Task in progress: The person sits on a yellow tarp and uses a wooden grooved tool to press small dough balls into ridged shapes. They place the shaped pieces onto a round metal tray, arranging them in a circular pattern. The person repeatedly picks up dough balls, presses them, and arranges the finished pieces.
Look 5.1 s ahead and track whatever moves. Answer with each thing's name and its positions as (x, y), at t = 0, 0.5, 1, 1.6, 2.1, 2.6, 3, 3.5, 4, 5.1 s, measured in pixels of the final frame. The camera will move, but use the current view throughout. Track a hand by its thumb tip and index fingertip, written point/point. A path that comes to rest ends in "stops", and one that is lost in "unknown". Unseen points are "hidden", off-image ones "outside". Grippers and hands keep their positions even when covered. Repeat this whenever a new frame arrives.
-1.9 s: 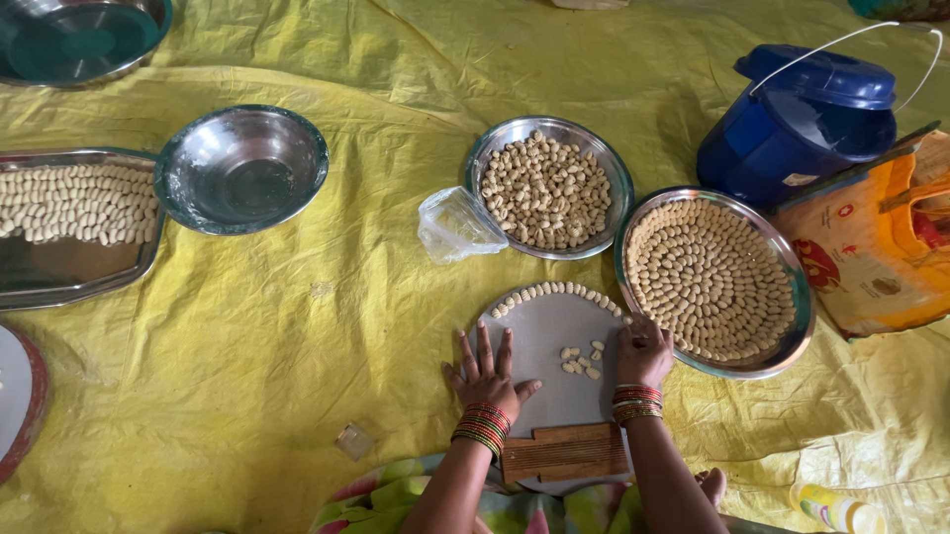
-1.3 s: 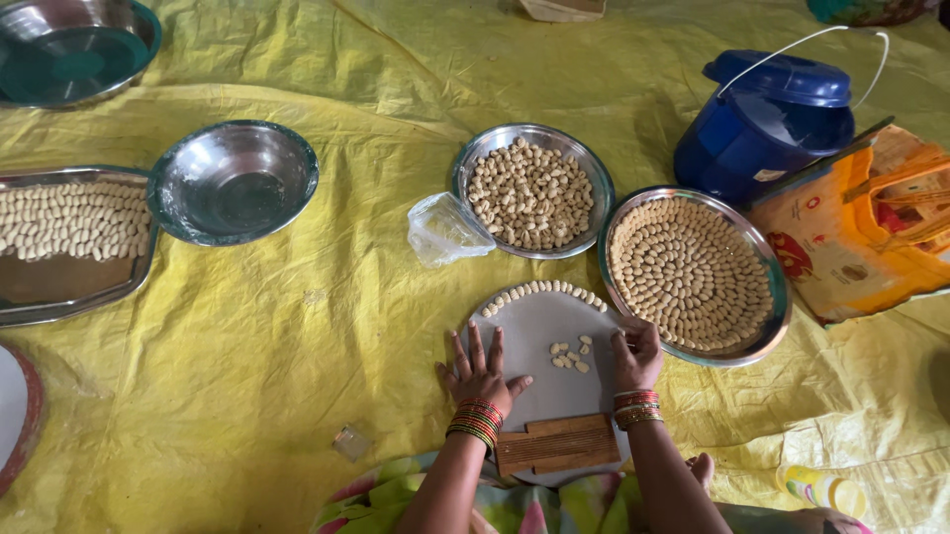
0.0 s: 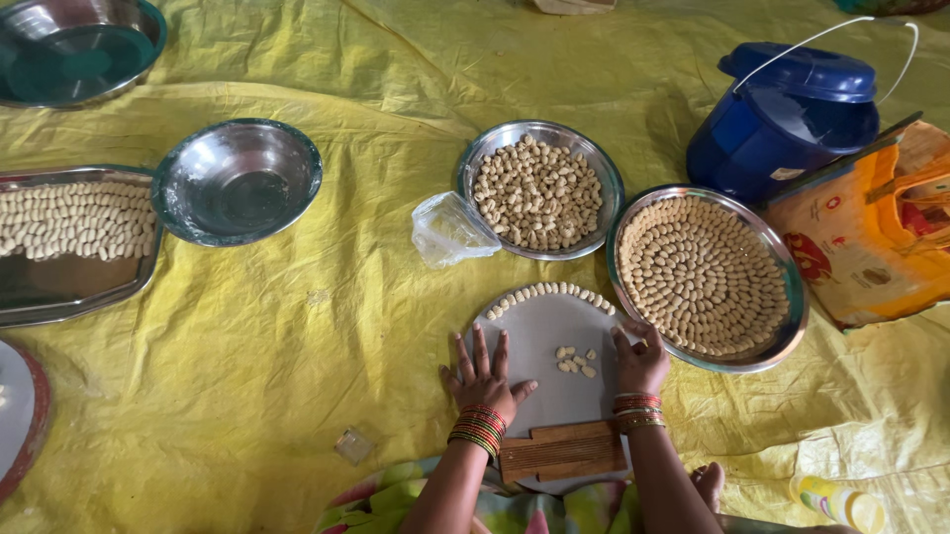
small ridged dough piece: (591, 355) (591, 355) (591, 355) (591, 355) (592, 357) (610, 340) (624, 327) (622, 332) stops
right hand: (617, 332)/(629, 328) (617, 324)/(629, 320) (616, 334)/(620, 329) (602, 353)/(600, 345) (597, 356)/(598, 351) (625, 336)/(634, 329) (623, 329)/(631, 322) (626, 343)/(636, 337) (625, 334)/(631, 335) (615, 350)/(619, 339)

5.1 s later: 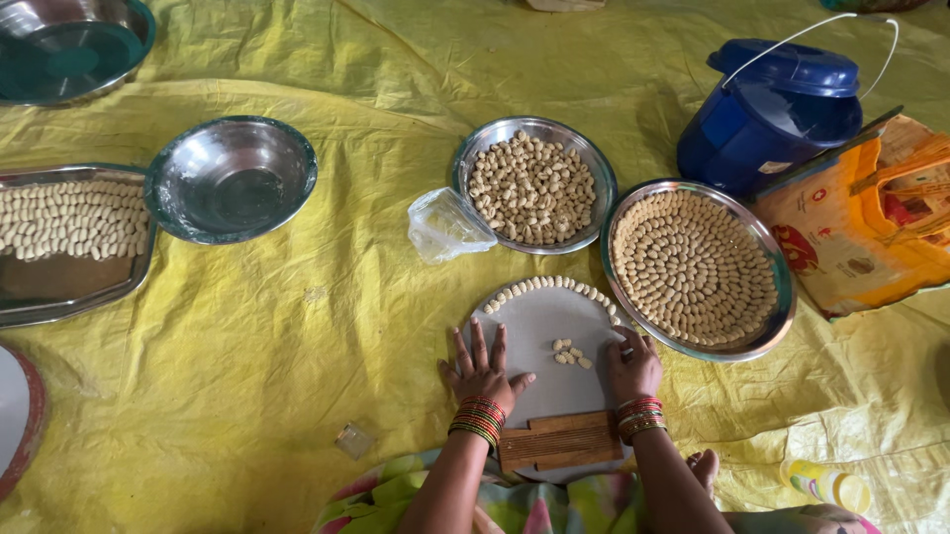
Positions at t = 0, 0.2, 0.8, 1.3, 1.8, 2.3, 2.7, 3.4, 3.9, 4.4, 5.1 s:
small ridged dough piece: (585, 362) (585, 362) (585, 362) (582, 360) (622, 339) (615, 322) stops
small ridged dough piece: (576, 352) (576, 352) (576, 352) (576, 352) (576, 352) (576, 352) (576, 352) (576, 352) (571, 354) (592, 344) (619, 329)
left hand: (532, 376)/(499, 323) (532, 377)/(499, 324) (530, 376)/(497, 323) (537, 400)/(492, 324) (544, 411)/(501, 345) stops
right hand: (614, 342)/(618, 331) (614, 338)/(618, 324) (597, 359)/(597, 344) (581, 371)/(589, 355) (612, 331)/(618, 328) (613, 322)/(620, 330) (618, 325)/(620, 330) (577, 342)/(578, 339) (568, 359)/(567, 346) (616, 329)/(619, 325) (621, 329)/(625, 328)

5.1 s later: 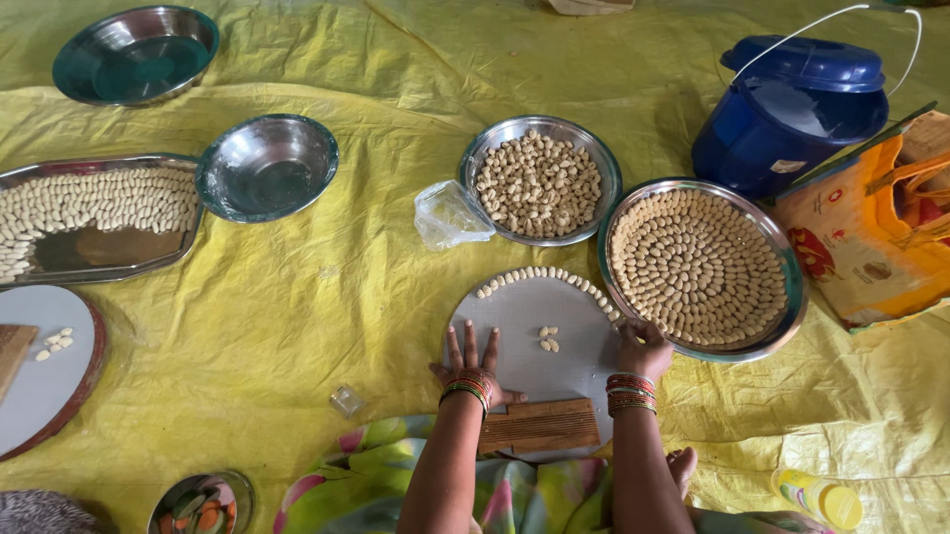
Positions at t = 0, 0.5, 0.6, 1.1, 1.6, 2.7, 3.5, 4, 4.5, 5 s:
small ridged dough piece: (554, 331) (554, 331) (554, 331) (552, 329) (554, 332) (623, 333) stops
small ridged dough piece: (543, 332) (543, 332) (543, 332) (543, 332) (543, 332) (543, 332) (543, 332) (542, 336) (587, 339) (627, 342)
right hand: (626, 324)/(630, 324) (624, 324)/(631, 323) (628, 321)/(633, 323) (552, 335)/(558, 323) (551, 338)/(557, 331) (624, 331)/(633, 330) (603, 319)/(603, 317) (534, 340)/(540, 329) (641, 333)/(649, 330) (630, 343)/(633, 339)

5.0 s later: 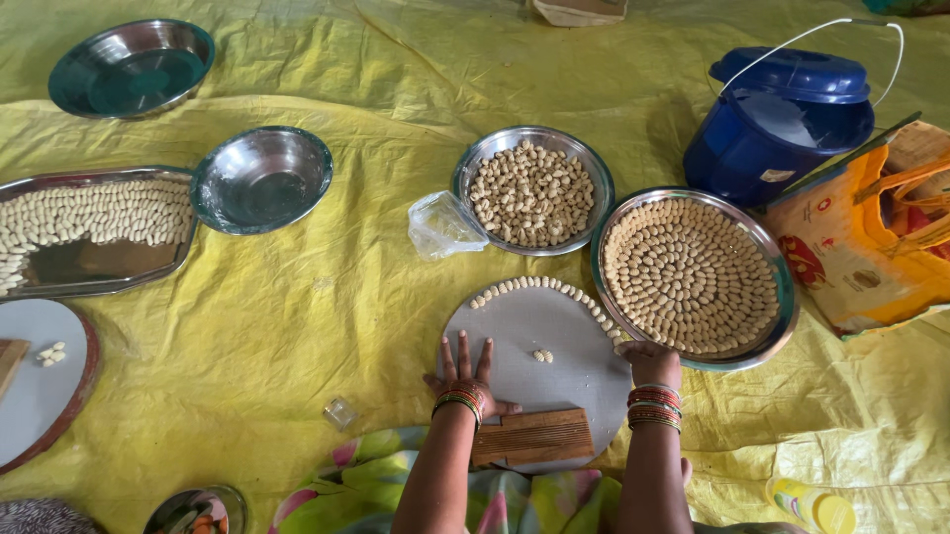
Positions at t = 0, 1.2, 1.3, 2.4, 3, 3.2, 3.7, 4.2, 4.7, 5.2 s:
small ridged dough piece: (548, 357) (556, 354) (570, 346) (614, 350) (612, 348) (612, 348) (612, 349) (611, 350) (611, 348) (619, 365)
right hand: (624, 351)/(627, 347) (557, 361)/(561, 346) (572, 351)/(577, 336) (620, 358)/(631, 362) (614, 355)/(629, 357) (616, 353)/(629, 355) (625, 350)/(634, 348) (623, 353)/(626, 352) (617, 360)/(623, 357) (629, 339)/(628, 349)

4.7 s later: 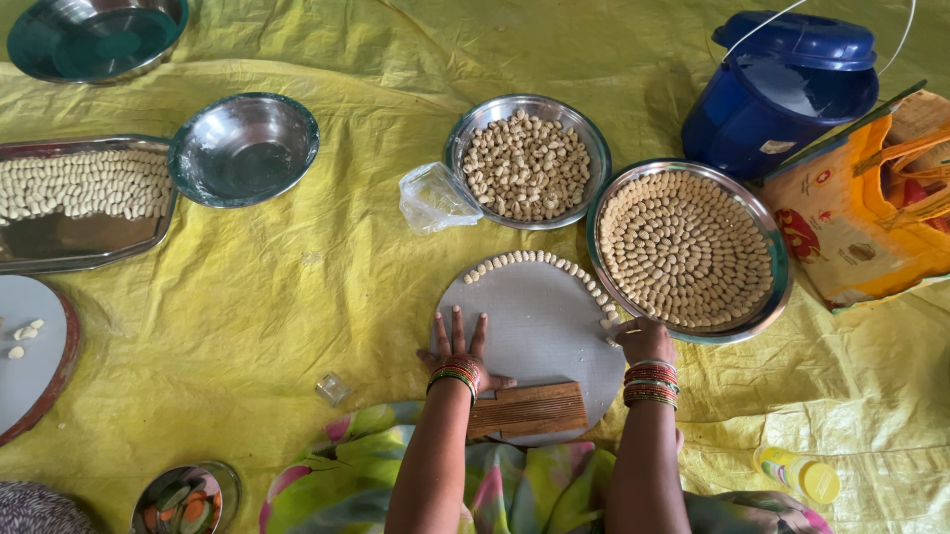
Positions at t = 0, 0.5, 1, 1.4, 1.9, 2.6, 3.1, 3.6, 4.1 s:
small ridged dough piece: (607, 323) (615, 340) (616, 341) (617, 343) hidden hidden (618, 342) hidden hidden
right hand: (613, 336)/(619, 333) (625, 314)/(624, 324) (598, 324)/(615, 330) (612, 335)/(626, 329) (609, 329)/(624, 325) (612, 327)/(626, 325) (618, 333)/(635, 334) stops

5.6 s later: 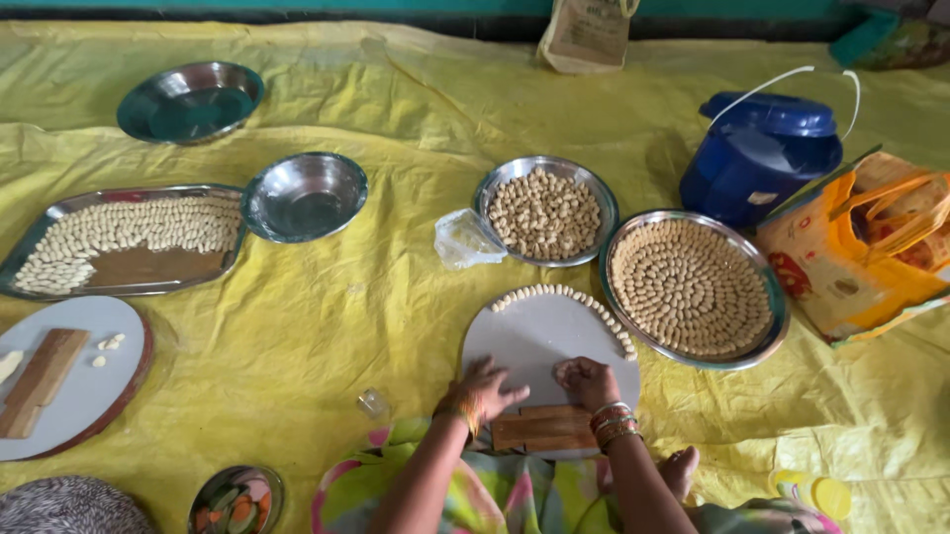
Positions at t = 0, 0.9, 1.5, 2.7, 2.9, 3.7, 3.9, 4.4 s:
grooved wooden board: (549, 429) (556, 426) (549, 417) (510, 385) stops
small ridged dough piece: (566, 371) (593, 397) (611, 414) hidden hidden (524, 385) (528, 386) (535, 387)
left hand: (531, 395)/(505, 359) (519, 404)/(492, 401) (500, 387)/(482, 396) (492, 355)/(471, 374) stops
right hand: (564, 372)/(558, 368) (600, 417)/(594, 416) (602, 416)/(600, 412) (521, 382)/(518, 375) (521, 383)/(519, 378) (529, 384)/(528, 380) (535, 384)/(535, 384) (542, 387)/(543, 378)

